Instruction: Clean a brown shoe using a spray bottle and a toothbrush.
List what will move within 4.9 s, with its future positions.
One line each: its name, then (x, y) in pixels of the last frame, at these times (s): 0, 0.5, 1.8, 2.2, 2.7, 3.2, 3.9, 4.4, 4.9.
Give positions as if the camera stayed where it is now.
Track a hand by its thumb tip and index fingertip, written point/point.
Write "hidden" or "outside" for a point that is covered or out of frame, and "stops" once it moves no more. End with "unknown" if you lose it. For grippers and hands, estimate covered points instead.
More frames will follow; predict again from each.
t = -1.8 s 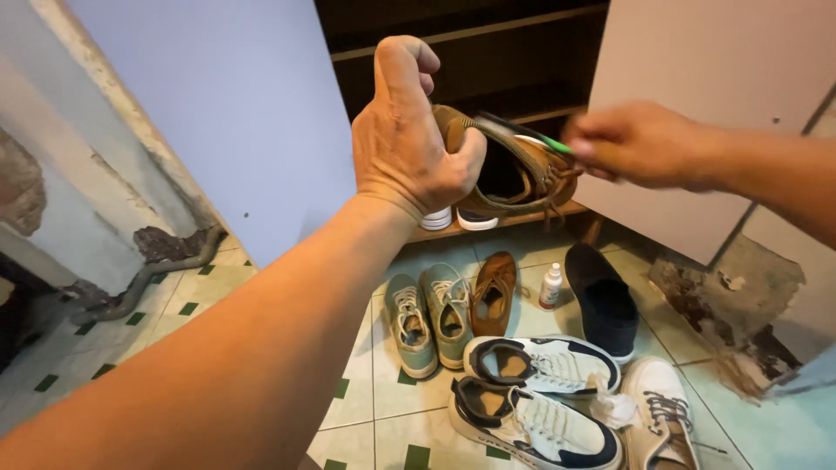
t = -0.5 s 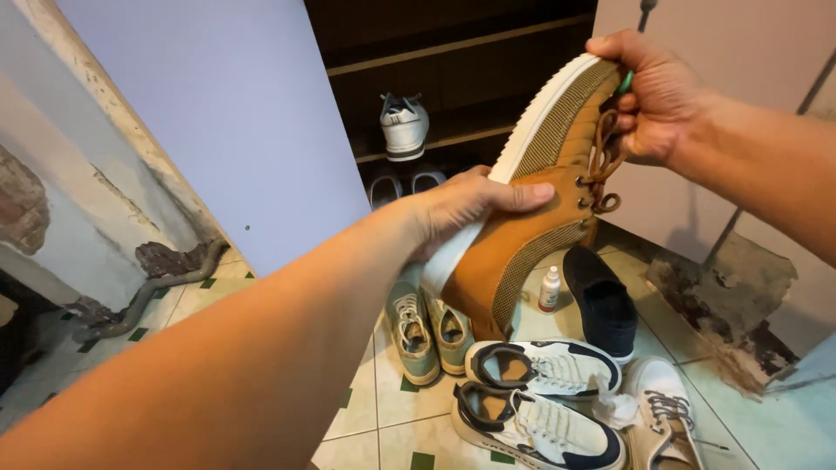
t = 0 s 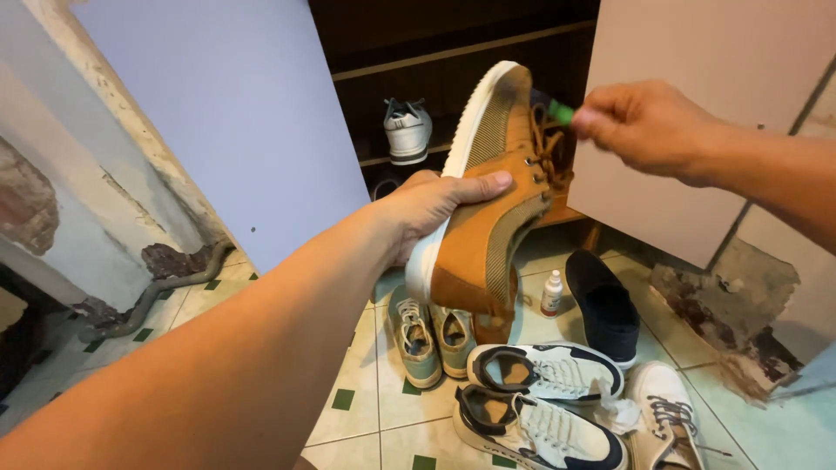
brown sneaker with white sole: (490, 202) (469, 194) (419, 172) (409, 160) (420, 159) (415, 148) (412, 135) (407, 129) (406, 123)
green and black toothbrush: (559, 112) (551, 92) (529, 96) (517, 104) (519, 116) (495, 162) (499, 135) (502, 142) (560, 117)
left hand: (503, 180)/(512, 191) (489, 170)/(505, 186) (396, 124)/(475, 149) (417, 134)/(468, 142) (465, 123)/(489, 130) (457, 127)/(481, 133) (445, 128)/(488, 141) (441, 129)/(484, 138) (448, 123)/(492, 131)
right hand: (584, 113)/(583, 135) (577, 115)/(580, 119) (549, 110)/(550, 136) (540, 125)/(545, 151) (538, 132)/(540, 153) (532, 166)/(529, 179) (534, 138)/(525, 147) (528, 147)/(515, 151) (567, 130)/(559, 140)

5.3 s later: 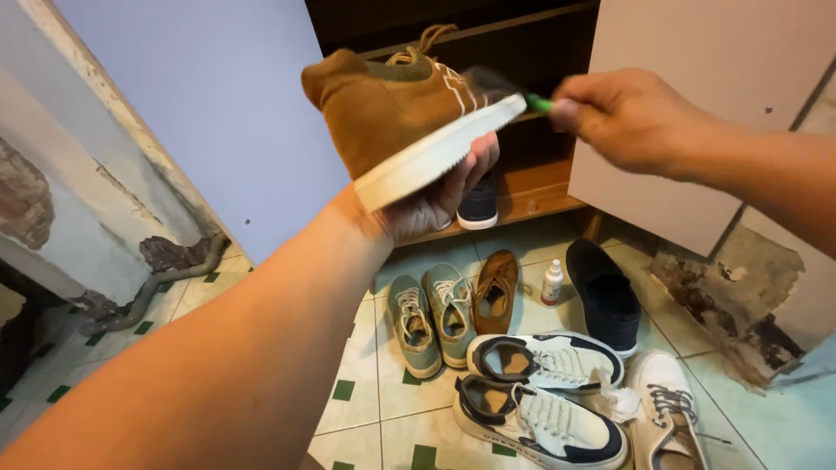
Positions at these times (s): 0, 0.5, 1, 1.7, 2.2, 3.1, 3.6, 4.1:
brown sneaker with white sole: (405, 124) (419, 130) (418, 138) (432, 159) (422, 155) (428, 148) (419, 145) (433, 157)
green and black toothbrush: (533, 101) (553, 105) (517, 114) (574, 114) (531, 140) (503, 155) (496, 151) (527, 159)
left hand: (445, 116)/(491, 125) (446, 107)/(501, 128) (439, 101)/(497, 126) (447, 132)/(497, 158) (452, 122)/(488, 138) (440, 112)/(488, 133) (420, 118)/(472, 137) (433, 126)/(480, 148)
right hand: (553, 119)/(547, 130) (577, 119)/(575, 138) (555, 123)/(550, 144) (596, 124)/(603, 149) (562, 152)/(564, 178) (529, 168)/(524, 188) (515, 164)/(508, 176) (535, 170)/(538, 173)

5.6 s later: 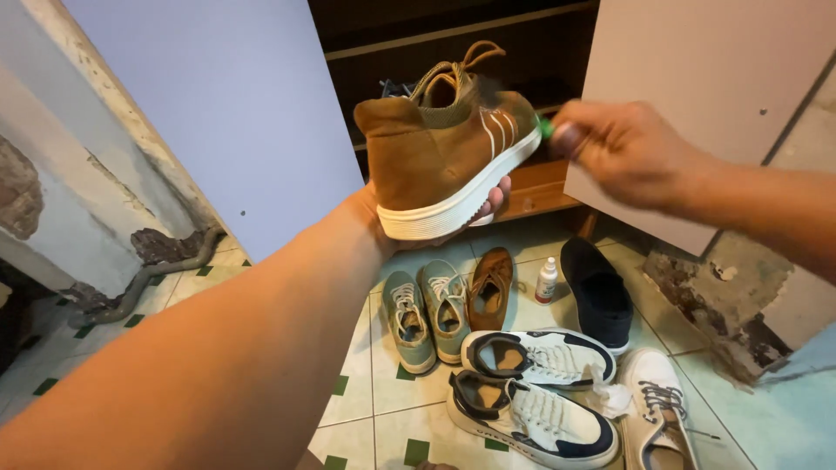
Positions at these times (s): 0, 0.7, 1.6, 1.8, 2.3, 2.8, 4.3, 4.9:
brown sneaker with white sole: (444, 154) (445, 160) (472, 197) (483, 200) (482, 190) (472, 160) (433, 120) (436, 96)
green and black toothbrush: (538, 125) (582, 124) (593, 104) (560, 99) (544, 141) (532, 169) (527, 144) (538, 133)
left hand: (481, 128)/(507, 147) (464, 134)/(504, 159) (461, 132)/(519, 211) (484, 166)/(510, 195) (488, 188)/(507, 195) (439, 120)/(484, 145) (392, 155)/(438, 140) (432, 132)/(480, 120)
right hand: (565, 133)/(563, 152) (598, 141)/(596, 155) (610, 114)/(622, 131) (596, 107)/(597, 130) (579, 133)/(572, 136) (562, 169)/(563, 176) (542, 159)/(544, 176) (553, 155)/(548, 182)

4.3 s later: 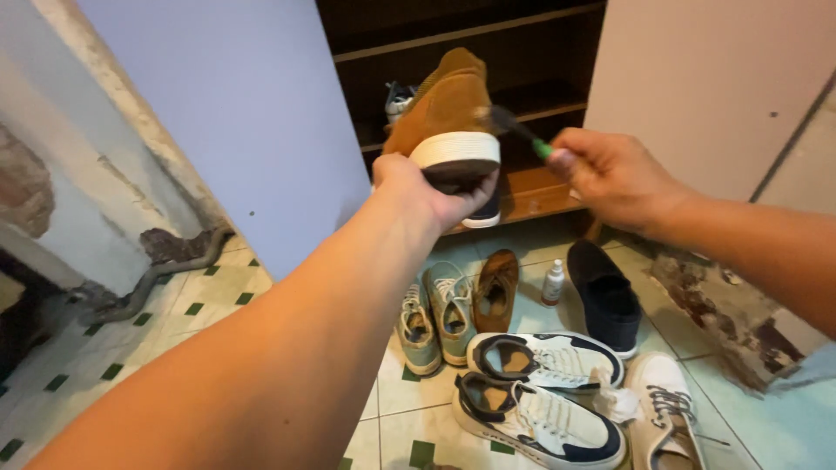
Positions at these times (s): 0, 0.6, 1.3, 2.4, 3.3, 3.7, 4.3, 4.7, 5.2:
brown sneaker with white sole: (444, 120) (447, 96) (454, 124) (458, 146) (450, 131) (442, 125) (442, 130) (446, 134) (454, 139)
green and black toothbrush: (538, 145) (549, 133) (575, 146) (580, 155) (582, 143) (573, 154) (576, 128) (554, 131) (554, 132)
left hand: (403, 154)/(448, 141) (442, 132)/(491, 121) (456, 134)/(518, 150) (442, 114)/(514, 139) (466, 129)/(530, 135) (458, 118)/(521, 118) (452, 124)/(515, 135) (447, 124)/(512, 146) (454, 126)/(515, 144)
right hand: (553, 160)/(555, 177) (564, 156)/(559, 183) (591, 159)/(596, 183) (604, 160)/(604, 181) (598, 165)/(594, 185) (591, 165)/(589, 182) (589, 142)/(590, 167) (567, 144)/(573, 166) (573, 147)/(581, 173)

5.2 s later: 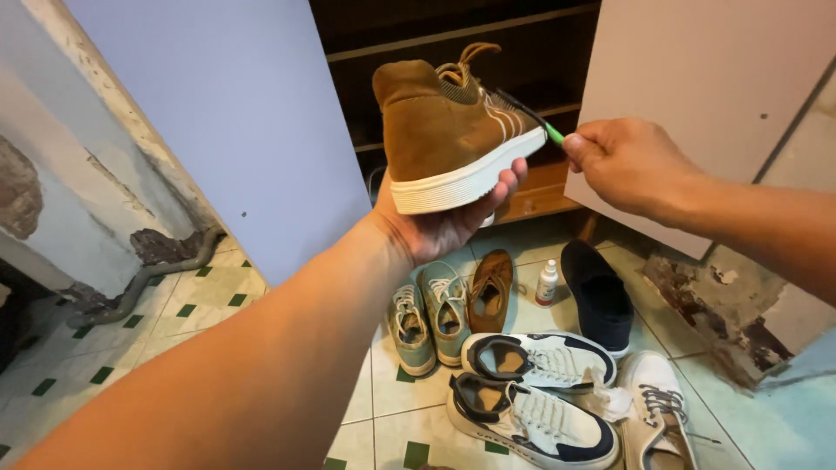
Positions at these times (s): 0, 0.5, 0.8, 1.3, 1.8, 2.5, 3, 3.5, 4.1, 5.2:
brown sneaker with white sole: (449, 137) (459, 155) (472, 157) (488, 168) (481, 161) (457, 145) (456, 147) (458, 154) (472, 140) (493, 228)
green and black toothbrush: (549, 131) (587, 120) (596, 130) (582, 131) (591, 140) (560, 130) (583, 116) (593, 128) (598, 75) (542, 103)
left hand: (448, 124)/(510, 143) (459, 138)/(517, 162) (465, 137)/(527, 164) (473, 122)/(545, 164) (462, 118)/(536, 170) (451, 117)/(520, 145) (449, 114)/(517, 143) (450, 120)/(516, 152) (467, 132)/(530, 183) (499, 177)/(505, 195)
right hand: (568, 145)/(575, 172) (610, 134)/(623, 162) (613, 140)/(622, 163) (609, 139)/(621, 163) (611, 152)/(620, 177) (578, 145)/(578, 155) (600, 130)/(606, 143) (620, 146)/(620, 157) (608, 110)/(604, 111) (528, 130)/(543, 150)

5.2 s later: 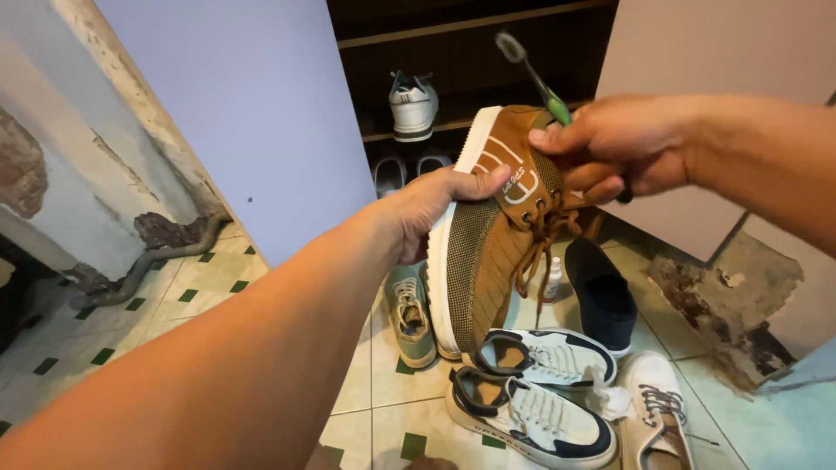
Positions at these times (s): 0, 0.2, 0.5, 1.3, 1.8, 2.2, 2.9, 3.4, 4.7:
green and black toothbrush: (551, 102) (575, 91) (552, 179) (552, 168) (575, 138) (548, 168) (586, 134) (541, 155) (577, 158)
left hand: (506, 174)/(511, 192) (473, 142)/(509, 190) (463, 141)/(504, 182) (475, 144)/(511, 187) (531, 199)/(532, 199) (533, 204)/(527, 181) (522, 229)/(530, 206) (521, 231)/(524, 213) (498, 117)/(519, 169)
right hand: (536, 128)/(551, 148) (577, 90)/(573, 148) (578, 175)/(588, 194) (579, 160)/(594, 179) (594, 146)/(595, 153) (585, 162)/(585, 166) (607, 133)/(609, 134) (576, 144)/(573, 143) (617, 158)/(614, 167)

